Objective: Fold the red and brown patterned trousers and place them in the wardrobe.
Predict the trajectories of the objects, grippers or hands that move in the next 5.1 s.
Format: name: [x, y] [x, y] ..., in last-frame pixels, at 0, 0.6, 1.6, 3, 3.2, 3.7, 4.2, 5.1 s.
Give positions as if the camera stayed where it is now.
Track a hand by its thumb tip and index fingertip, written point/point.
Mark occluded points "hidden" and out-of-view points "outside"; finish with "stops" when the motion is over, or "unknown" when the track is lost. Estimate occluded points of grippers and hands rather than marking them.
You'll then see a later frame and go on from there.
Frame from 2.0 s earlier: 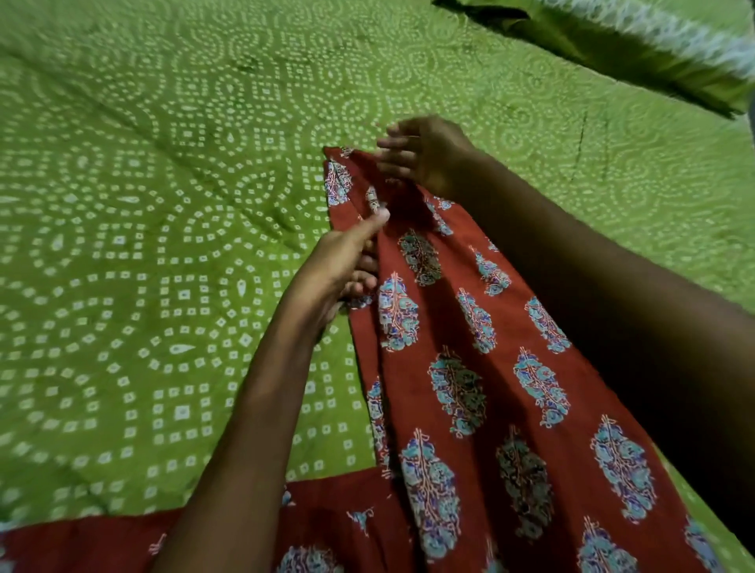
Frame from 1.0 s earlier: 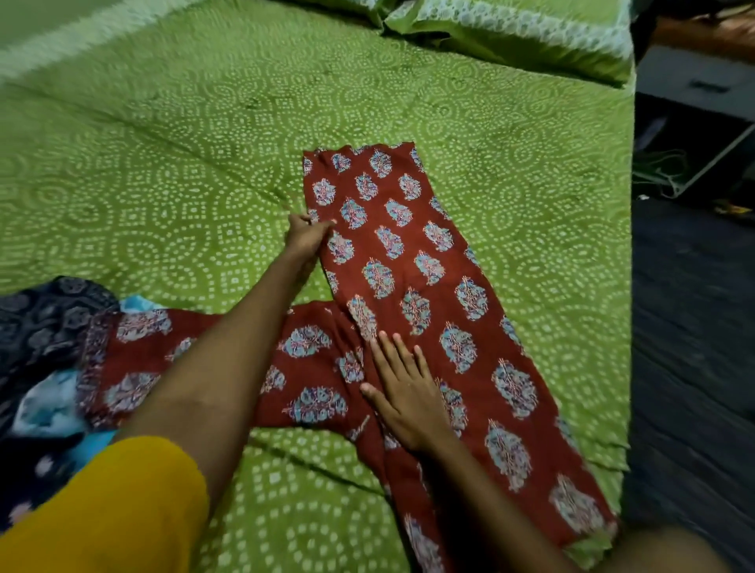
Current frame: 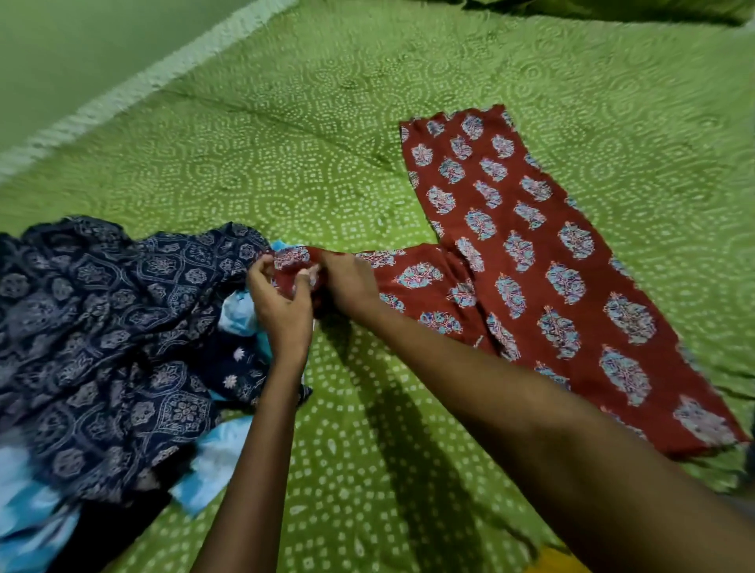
red patterned garment: [519, 272] [531, 265] [535, 268] [531, 264] [530, 264] [538, 275] [526, 227] [503, 305]
left hand: [301, 270]/[272, 257] [512, 288]/[505, 255] [557, 288]/[499, 247] [582, 277]/[573, 237] [575, 282]/[572, 250] [534, 312]/[553, 304] [523, 282]/[500, 282] [437, 352]/[423, 364]
right hand: [325, 266]/[320, 261] [598, 256]/[596, 251] [610, 232]/[644, 213] [570, 281]/[579, 248] [590, 318]/[590, 281] [656, 352]/[628, 336] [616, 262]/[615, 271] [585, 350]/[588, 368]

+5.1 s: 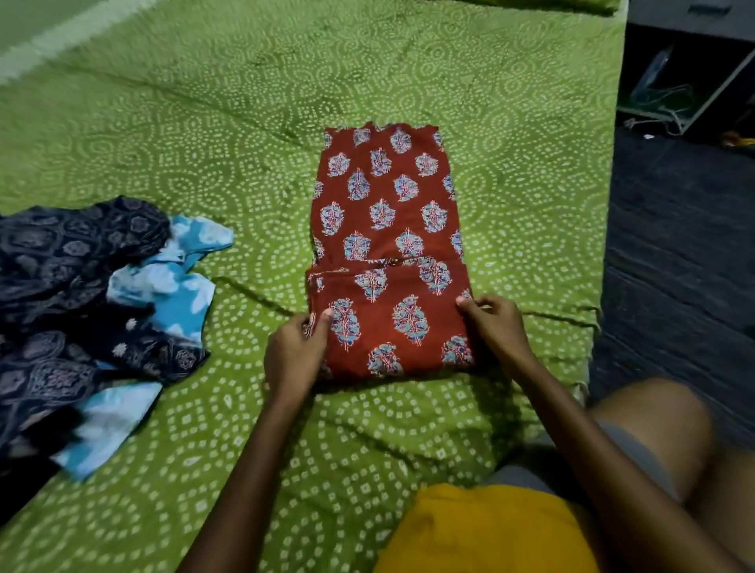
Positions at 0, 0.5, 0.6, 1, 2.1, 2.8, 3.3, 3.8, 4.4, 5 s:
red patterned garment: [387, 260] [387, 256] [387, 256] [386, 257] [381, 250] [376, 291] [375, 290] [376, 289] [388, 321] [391, 317]
left hand: [325, 305]/[319, 319] [380, 305]/[380, 268] [398, 321]/[391, 282] [353, 305]/[357, 271] [322, 272]/[318, 281] [303, 332]/[299, 340] [370, 334]/[373, 295] [344, 318]/[350, 283] [293, 286]/[331, 314] [332, 291]/[319, 291]
right hand: [459, 295]/[464, 311] [420, 310]/[422, 277] [397, 331]/[397, 291] [413, 376]/[410, 307] [447, 267]/[442, 260] [441, 321]/[444, 313] [385, 345]/[392, 302] [416, 380]/[412, 334] [470, 279]/[434, 304] [460, 308]/[464, 298]

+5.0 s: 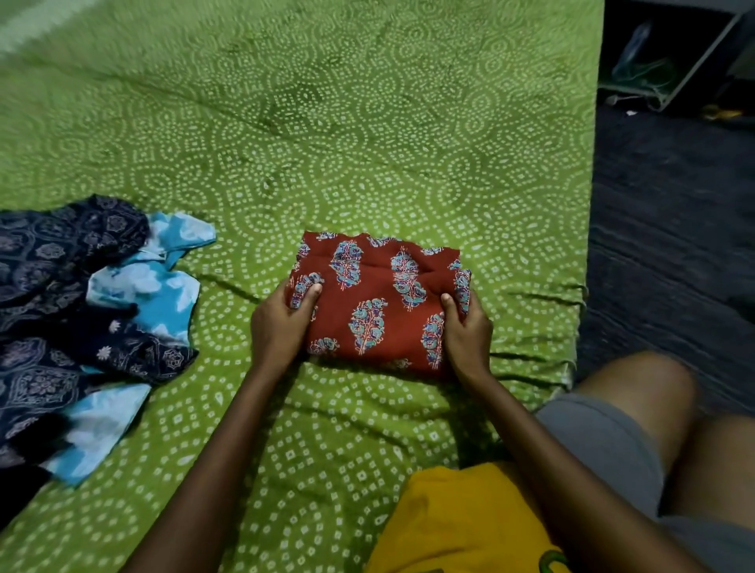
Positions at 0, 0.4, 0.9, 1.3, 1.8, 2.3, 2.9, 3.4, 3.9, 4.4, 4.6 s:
red patterned garment: [380, 305] [381, 288] [371, 288] [381, 290] [426, 262] [684, 134] outside outside outside outside outside
left hand: [318, 282]/[306, 283] [322, 254]/[308, 260] [373, 282]/[366, 250] [335, 275]/[308, 241] [335, 235]/[327, 236] [505, 190]/[480, 190] outside outside outside outside outside
right hand: [448, 292]/[452, 282] [449, 267]/[453, 268] [372, 294]/[374, 257] [361, 261]/[382, 236] [434, 235]/[419, 245] [720, 100]/[670, 119] unknown

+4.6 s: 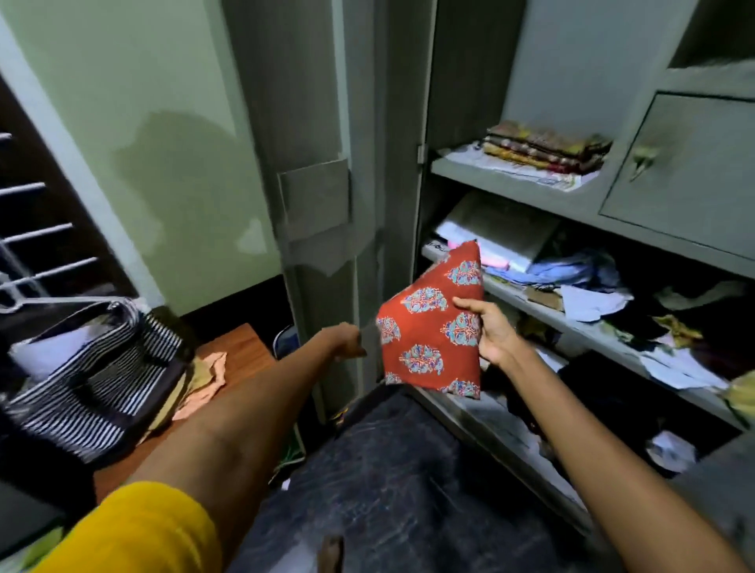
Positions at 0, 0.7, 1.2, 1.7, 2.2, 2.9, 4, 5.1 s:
red patterned garment: [434, 325] [447, 177] [500, 115] [523, 105] [543, 93] [535, 113] [522, 111] [500, 118]
left hand: [364, 352]/[352, 350] [439, 180]/[433, 191] [491, 104]/[490, 130] [522, 88]/[525, 94] [531, 92]/[531, 100] [516, 111]/[507, 108] [524, 148]/[528, 133] [516, 366]/[528, 364]
right hand: [448, 303]/[442, 303] [479, 185]/[478, 189] [519, 103]/[515, 108] [577, 91]/[551, 110] [588, 108]/[593, 109] [574, 136]/[587, 135] [539, 147]/[558, 140] [536, 408]/[561, 420]

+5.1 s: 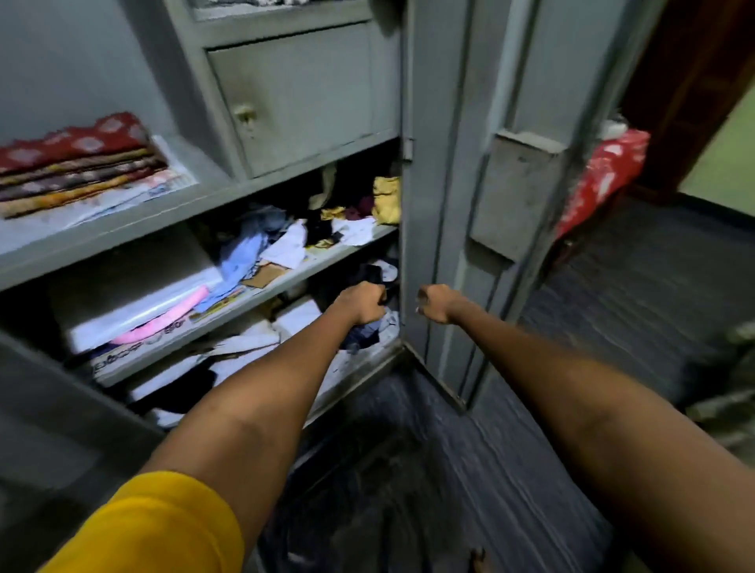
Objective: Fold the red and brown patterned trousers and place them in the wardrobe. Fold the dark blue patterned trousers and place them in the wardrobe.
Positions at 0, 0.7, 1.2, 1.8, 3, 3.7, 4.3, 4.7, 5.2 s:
left hand: [384, 308]/[378, 300] [719, 333]/[705, 331] outside outside outside outside outside outside outside
right hand: [418, 309]/[423, 298] outside outside outside outside outside outside outside outside

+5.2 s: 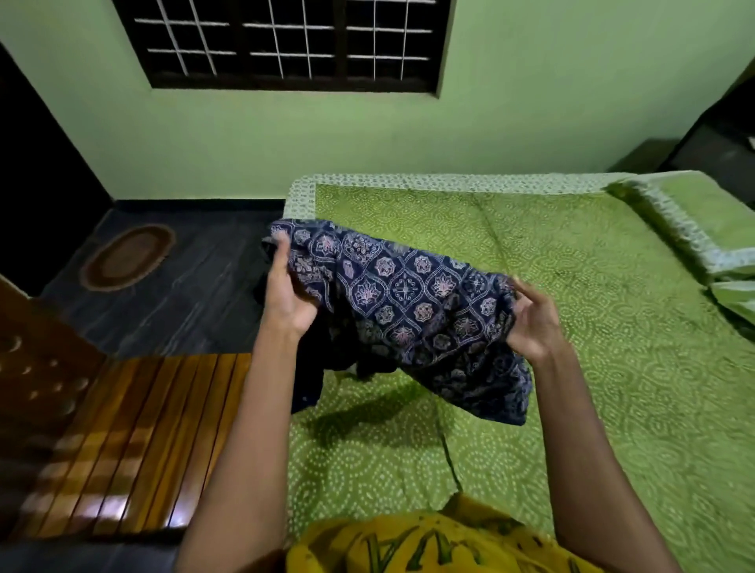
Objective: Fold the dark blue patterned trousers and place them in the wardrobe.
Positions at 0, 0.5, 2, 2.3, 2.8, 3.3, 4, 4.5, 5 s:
dark blue patterned garment: [401, 313] [399, 357] [420, 351] [403, 349] [394, 307] [418, 307] [403, 332] [403, 308] [421, 299]
left hand: [298, 226]/[313, 241] [334, 273]/[348, 280] [440, 278]/[444, 264] [436, 217]/[411, 222] [385, 180]/[369, 192] [323, 196]/[323, 209] [330, 224]/[331, 229] [324, 246]/[317, 254] [334, 251]/[333, 252]
right hand: [507, 279]/[496, 277] [500, 290]/[447, 314] [455, 240]/[441, 236] [485, 253]/[486, 255] [444, 327]/[410, 341] [526, 225]/[505, 224] [495, 261]/[489, 270] [519, 264]/[514, 267] [553, 243]/[545, 245]

